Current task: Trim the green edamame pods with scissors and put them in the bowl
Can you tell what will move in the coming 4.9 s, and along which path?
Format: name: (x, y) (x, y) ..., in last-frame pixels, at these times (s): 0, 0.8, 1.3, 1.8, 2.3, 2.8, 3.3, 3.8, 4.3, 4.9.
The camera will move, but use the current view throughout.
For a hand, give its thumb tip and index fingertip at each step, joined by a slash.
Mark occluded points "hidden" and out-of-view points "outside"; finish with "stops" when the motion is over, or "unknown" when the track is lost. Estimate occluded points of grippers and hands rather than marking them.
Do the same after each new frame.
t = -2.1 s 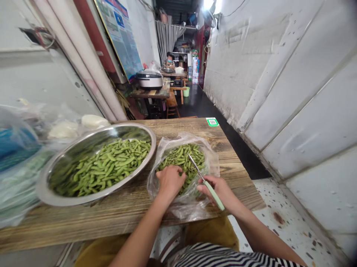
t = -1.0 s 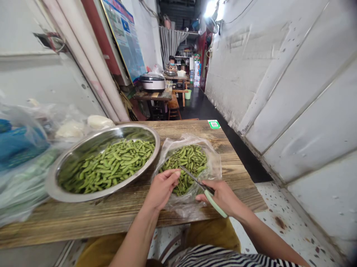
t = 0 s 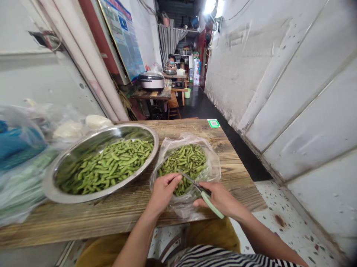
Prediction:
scissors with pale green handles: (202, 191) (205, 187) (204, 189) (203, 190) (205, 187) (200, 191) (206, 183) (209, 186) (205, 192) (203, 193)
green edamame pod: hidden (179, 174) (174, 176) (174, 179) (180, 173) (177, 175) (126, 166) hidden hidden hidden
left hand: (182, 176)/(183, 178) (182, 174)/(182, 173) (184, 172)/(182, 170) (183, 174)/(182, 172) (182, 171)/(181, 170) (181, 171)/(177, 172) (137, 158)/(131, 156) (188, 177)/(187, 177) (184, 176)/(185, 174) (184, 179)/(184, 178)
right hand: (194, 202)/(199, 197) (199, 193)/(201, 191) (198, 197)/(204, 194) (197, 199)/(204, 196) (197, 195)/(201, 194) (192, 201)/(195, 196) (198, 191)/(201, 189) (201, 193)/(203, 190) (198, 200)/(204, 199) (196, 203)/(199, 201)

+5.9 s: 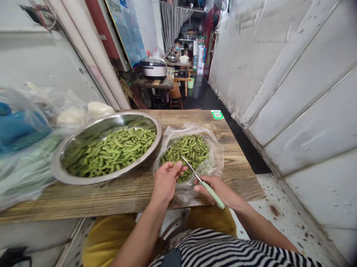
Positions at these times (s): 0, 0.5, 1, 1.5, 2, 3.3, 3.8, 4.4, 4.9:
scissors with pale green handles: (202, 182) (209, 175) (207, 179) (204, 182) (204, 181) (208, 176) (208, 175) (208, 176) (206, 179)
green edamame pod: hidden hidden hidden hidden hidden hidden (178, 152) (182, 159) (180, 163)
left hand: (185, 163)/(179, 168) (164, 152)/(164, 146) (183, 165)/(185, 164) (185, 166)/(184, 164) (182, 163)/(183, 160) (180, 160)/(179, 163) (179, 153)/(181, 151) (188, 159)/(187, 157) (187, 163)/(187, 163)
right hand: (194, 188)/(195, 189) (200, 180)/(201, 178) (200, 187)/(200, 183) (196, 190)/(201, 191) (198, 192)/(197, 185) (202, 181)/(203, 179) (201, 181)/(203, 179) (201, 183)/(202, 181) (200, 186)/(207, 187)

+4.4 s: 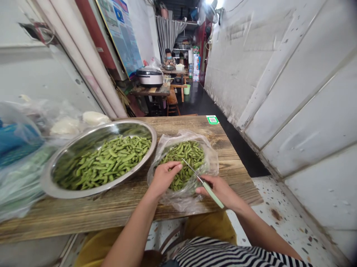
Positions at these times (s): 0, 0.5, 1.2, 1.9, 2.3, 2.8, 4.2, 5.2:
scissors with pale green handles: (203, 182) (202, 185) (202, 187) (208, 179) (209, 179) (202, 183) (202, 185) (206, 177)
green edamame pod: hidden hidden hidden hidden hidden (176, 168) (176, 166) (168, 164)
left hand: (182, 166)/(183, 164) (182, 170)/(182, 170) (181, 166)/(174, 169) (157, 145)/(156, 137) (181, 160)/(183, 157) (180, 166)/(184, 168) (180, 168)/(177, 167) (171, 166)/(168, 165)
right hand: (196, 190)/(198, 187) (195, 193)/(203, 194) (192, 194)/(194, 194) (200, 183)/(200, 182) (202, 184)/(202, 183) (195, 192)/(196, 184) (195, 190)/(194, 190) (196, 182)/(196, 184)

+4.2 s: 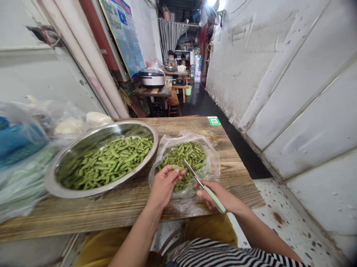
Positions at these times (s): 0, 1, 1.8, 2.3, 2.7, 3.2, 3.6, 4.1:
scissors with pale green handles: (204, 186) (207, 179) (207, 184) (201, 186) (201, 183) (201, 187) (201, 187) (210, 176)
green edamame pod: (177, 168) (170, 165) hidden hidden hidden hidden hidden hidden
green edamame pod: hidden hidden (178, 165) (175, 170) (173, 167) (172, 173) (171, 175) hidden
left hand: (181, 169)/(179, 168) (172, 167)/(169, 166) (185, 165)/(183, 164) (184, 169)/(182, 166) (180, 166)/(179, 163) (182, 170)/(179, 168) (182, 172)/(179, 172) (140, 152)/(133, 143)
right hand: (196, 192)/(195, 191) (197, 184)/(197, 186) (201, 190)/(201, 189) (192, 190)/(197, 193) (193, 190)/(196, 189) (194, 197)/(201, 194) (194, 196)/(201, 193) (202, 182)/(204, 180)

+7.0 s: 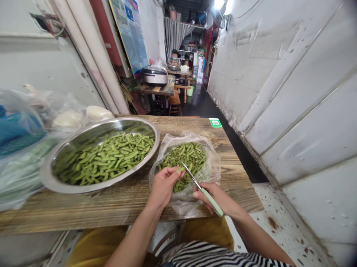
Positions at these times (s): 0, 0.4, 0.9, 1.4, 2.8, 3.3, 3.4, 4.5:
scissors with pale green handles: (201, 188) (208, 180) (211, 182) (205, 186) (202, 187) (204, 185) (204, 185) (202, 188)
left hand: (183, 170)/(180, 170) (153, 155)/(144, 149) (189, 168)/(191, 166) (185, 169)/(185, 167) (187, 170)/(184, 170) (147, 154)/(142, 144) (166, 163)/(167, 161) (182, 172)/(183, 173)
right hand: (193, 194)/(195, 197) (199, 185)/(200, 185) (202, 187)/(203, 185) (198, 194)/(200, 190) (194, 192)/(196, 195) (197, 192)/(198, 189) (197, 192)/(197, 190) (194, 197)/(198, 192)

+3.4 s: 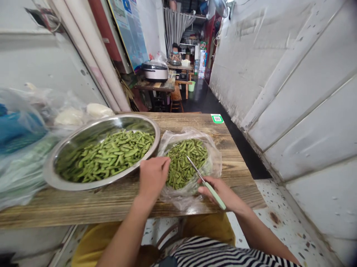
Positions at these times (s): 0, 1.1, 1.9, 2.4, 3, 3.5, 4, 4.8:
green edamame pod: hidden (178, 172) (174, 167) (176, 169) (155, 159) hidden hidden hidden
left hand: (167, 160)/(167, 158) (182, 170)/(183, 171) (182, 165)/(177, 167) (184, 167)/(179, 171) (159, 155)/(156, 156) (179, 164)/(181, 163) (185, 165)/(185, 166) (183, 165)/(179, 164)

